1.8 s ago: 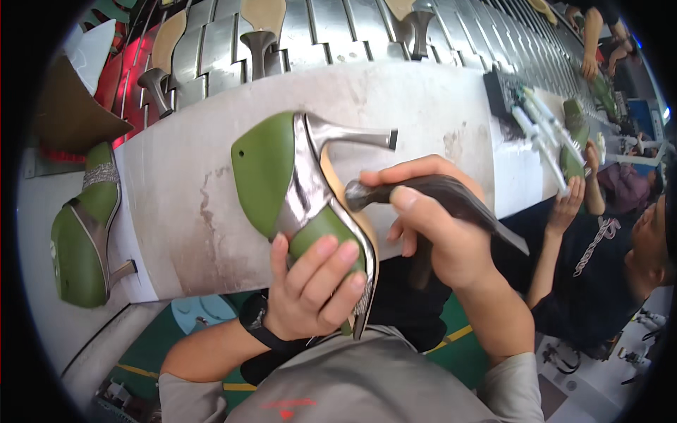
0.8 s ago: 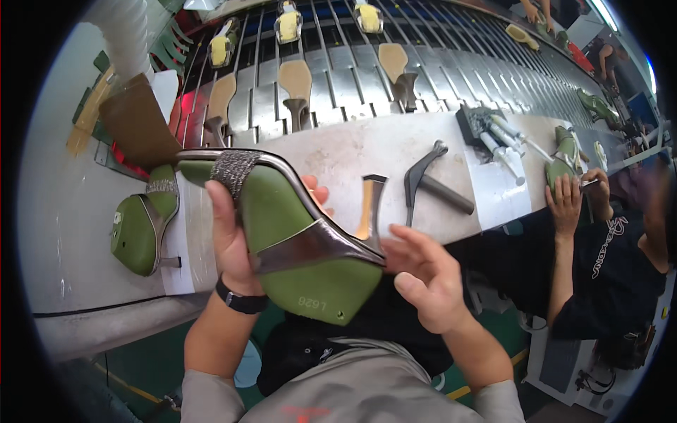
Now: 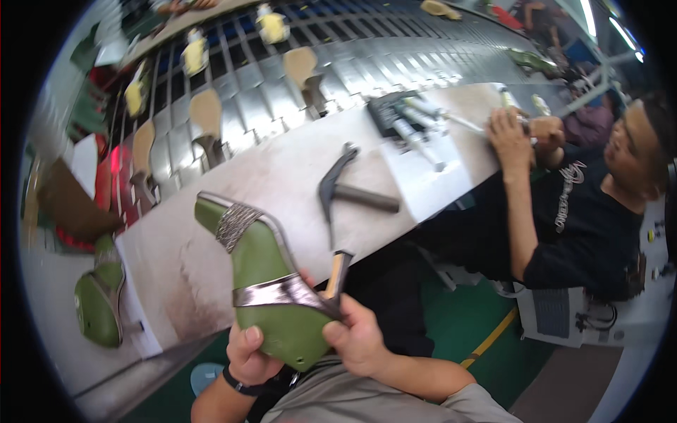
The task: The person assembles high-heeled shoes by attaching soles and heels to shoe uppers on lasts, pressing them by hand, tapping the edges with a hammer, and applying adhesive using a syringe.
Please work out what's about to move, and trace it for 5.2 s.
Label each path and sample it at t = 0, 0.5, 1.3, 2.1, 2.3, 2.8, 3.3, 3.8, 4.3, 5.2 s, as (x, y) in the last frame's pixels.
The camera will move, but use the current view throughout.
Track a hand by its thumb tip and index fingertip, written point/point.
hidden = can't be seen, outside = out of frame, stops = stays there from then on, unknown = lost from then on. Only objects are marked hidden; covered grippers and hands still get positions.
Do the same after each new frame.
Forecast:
metallic high-heeled sandal on green last: (270, 277) (236, 281) (183, 260) (159, 267) (159, 269) (170, 267) (207, 274) (146, 284) (182, 257) (59, 305)
metallic high-heeled sandal on green last: (102, 296) (102, 296) (102, 296) (102, 296) (102, 296) (102, 296) (102, 296) (102, 296) (95, 307) (98, 317)
glue syringe with green tip: (418, 144) (418, 144) (289, 324) (262, 329) (262, 333) (263, 342) (411, 150) (393, 151) stops
left hand: (246, 318)/(281, 264) (211, 322)/(253, 272) (207, 321)/(224, 269) (203, 321)/(224, 268) (204, 322)/(225, 269) (203, 322)/(222, 270) (200, 323)/(212, 269) (220, 316)/(230, 269) (116, 330)/(93, 325) (108, 393)/(122, 338)
right hand: (321, 321)/(308, 297) (380, 248)/(388, 212) outside/(294, 340) outside/(276, 348) outside/(278, 354) outside/(287, 367) (452, 148)/(413, 129) (304, 341)/(298, 293) (292, 260)/(286, 210) (165, 297)/(159, 282)

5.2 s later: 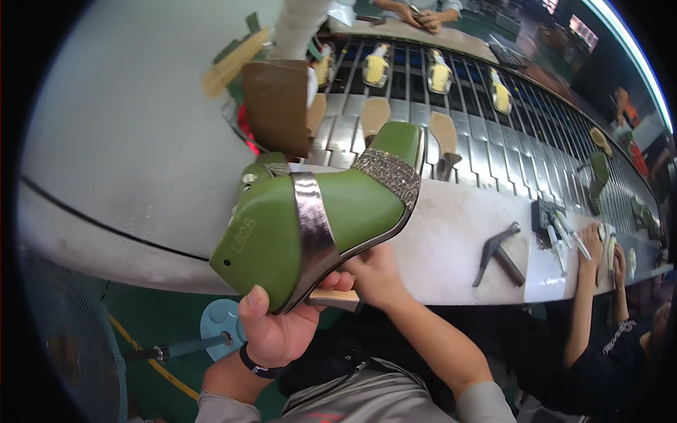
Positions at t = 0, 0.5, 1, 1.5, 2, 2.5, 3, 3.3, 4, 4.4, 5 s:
metallic high-heeled sandal on green last: (264, 167) (237, 199) stops
metallic high-heeled sandal on green last: (323, 217) (388, 273) (388, 272) (396, 269) (413, 315) (408, 316) (367, 248) (376, 242) (365, 241) stops
dark cobbler's hammer: (496, 250) (496, 250) (496, 250) (496, 250) (496, 250) (496, 250) (496, 250) (484, 251) (485, 311) (493, 305) (486, 278)
left hand: (234, 282)/(313, 248) (311, 298)/(361, 286) (306, 302)/(355, 290) (315, 308)/(367, 292) (350, 320)/(365, 312) (345, 321)/(358, 304) (383, 298)/(423, 253) (396, 288)/(426, 247) (406, 280)/(421, 254) (397, 287)/(420, 252) (410, 272)/(419, 255)
right hand: (345, 241)/(339, 224) (455, 270)/(438, 225) (450, 278)/(437, 227) (458, 273)/(440, 225) (457, 319)/(454, 273) (459, 317)/(453, 274) (460, 301)/(470, 266) (484, 261)/(487, 232) (460, 327)/(462, 299) (491, 319)/(480, 297) (468, 298)/(462, 283)

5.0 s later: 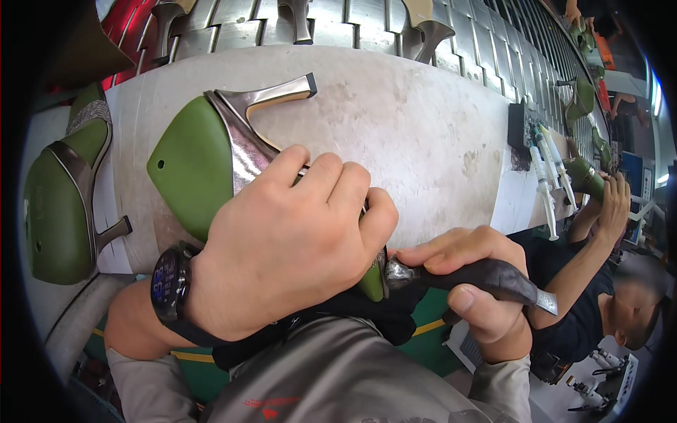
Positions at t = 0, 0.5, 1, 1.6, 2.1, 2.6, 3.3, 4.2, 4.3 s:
metallic high-heeled sandal on green last: (254, 180) (247, 186) (353, 337) (349, 132) (503, 22) (521, 30) stops
dark cobbler's hammer: (481, 278) (488, 256) (481, 260) stops
tan sole with metallic heel: (425, 23) (425, 23) (425, 23) (425, 23) (425, 23) (445, 5) (452, 24) (461, 116) (426, 117)
metallic sandal upper on green last: outside outside outside outside outside outside outside (219, 138) (213, 158)
left hand: (341, 224)/(353, 196) (339, 230)/(350, 199) (402, 302)/(384, 147) (272, 252)/(266, 218) (277, 247)/(266, 222) (264, 229)/(258, 210) outside (208, 212)/(175, 147) (199, 229)/(152, 176)
right hand: (444, 296)/(433, 262) (432, 272)/(421, 237) (353, 274)/(393, 257) (401, 228)/(408, 149) (512, 22)/(512, 27) (442, 39)/(462, 32) (452, 75)/(454, 48) (415, 148)/(411, 131) (366, 168)/(374, 144)

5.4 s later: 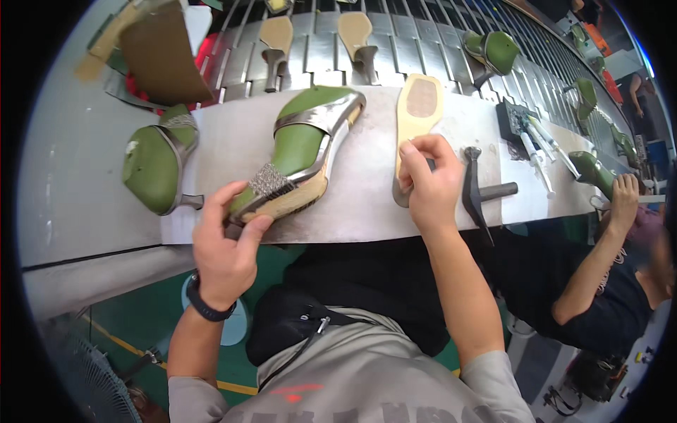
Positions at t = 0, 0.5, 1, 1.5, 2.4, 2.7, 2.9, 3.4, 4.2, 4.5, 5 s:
tan sole with metallic heel: (417, 127) (425, 241) (433, 287) (429, 277) (460, 256) (481, 216) (495, 175) (501, 168) (305, 321) (247, 268) (334, 147)
metallic sandal upper on green last: (301, 153) (260, 110) (416, 185) (390, 197) (409, 182) (402, 199) (419, 170) (419, 185) (320, 227) (286, 206) (312, 171)
left hand: (262, 211)/(237, 177) (222, 63)/(238, 22) (451, 143)/(459, 85) (442, 333)/(465, 133) (466, 254)/(493, 116) (436, 42)/(498, 83) (446, 25)/(497, 67) (489, 115)/(486, 43) (269, 258)/(294, 214) (226, 179)/(229, 142) outside
right hand: (402, 145)/(409, 148) (468, 271)/(442, 259) (418, 289)/(410, 291) (415, 278)/(387, 275) (450, 267)/(411, 261) (484, 223)/(435, 208) (497, 180)/(447, 172) (504, 157)/(457, 158) (316, 324)/(328, 308) (290, 289)/(306, 287) (375, 151)/(353, 179)

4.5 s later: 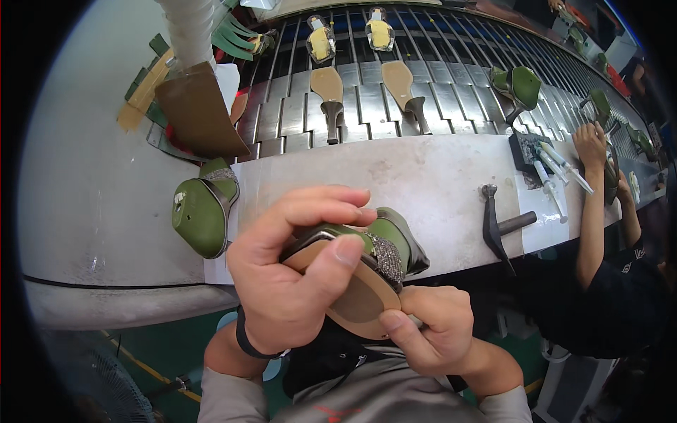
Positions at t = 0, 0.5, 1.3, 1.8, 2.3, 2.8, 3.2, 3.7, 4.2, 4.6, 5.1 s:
tan sole with metallic heel: (354, 298) (417, 207) (392, 206) (374, 209) (401, 202) (437, 212) (393, 221) (377, 236) (368, 234) (360, 230) (360, 238)
metallic sandal upper on green last: (379, 252) (385, 225) (401, 203) (411, 188) (436, 185) (429, 237) (366, 231) (354, 233) (346, 231) (341, 231) (341, 241)
left hand: (347, 236)/(340, 207) (410, 79)/(430, 81) (402, 85)/(421, 79) (358, 92)/(385, 79) (410, 100)/(428, 91) (327, 157)/(366, 162) (349, 132)/(382, 149) (336, 158)/(394, 182) (322, 155)/(392, 182) (314, 157)/(388, 183) (343, 152)/(366, 165)
right hand: (376, 314)/(386, 312) (440, 208)/(421, 228) (398, 226)/(397, 252) (386, 235)/(393, 266) (412, 227)/(429, 242) (507, 231)/(486, 223) (486, 237)/(503, 207) (395, 235)/(381, 190) (384, 228)/(372, 202) (379, 226)/(365, 199) (398, 172)/(394, 169)

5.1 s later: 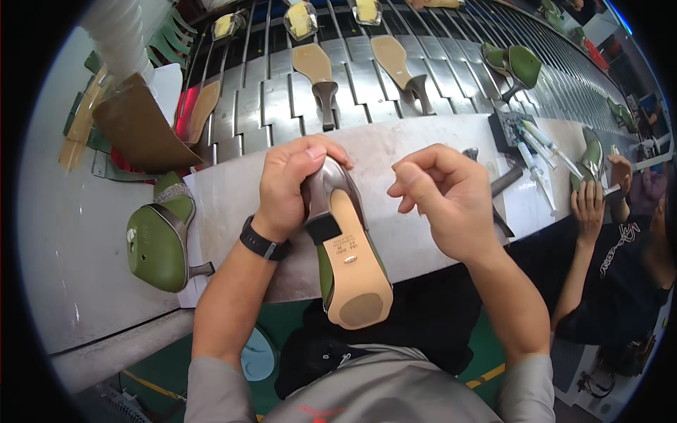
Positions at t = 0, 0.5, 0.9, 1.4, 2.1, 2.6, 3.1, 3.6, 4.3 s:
tan sole with metallic heel: (349, 249) (392, 241) (393, 240) (396, 243) (394, 240) (396, 233) (364, 270) (366, 276) (373, 276)
metallic sandal upper on green last: (328, 254) (361, 256) (362, 257) (366, 257) (364, 255) (364, 255) (361, 239) (355, 239) (355, 240)
left hand: (320, 147)/(348, 159) (385, 147)/(386, 157) (384, 151)/(384, 156) (388, 153)/(382, 157) (386, 150)/(385, 153) (389, 149)/(383, 152) (351, 292)/(323, 236) (369, 291)/(356, 243) (373, 283)/(361, 249)
right hand: (391, 171)/(384, 165) (390, 196)/(418, 201) (393, 211)/(412, 196) (371, 215)/(374, 198) (381, 234)/(382, 200) (377, 242)/(379, 212) (393, 265)/(399, 205) (373, 280)/(379, 226) (378, 274)/(382, 229)

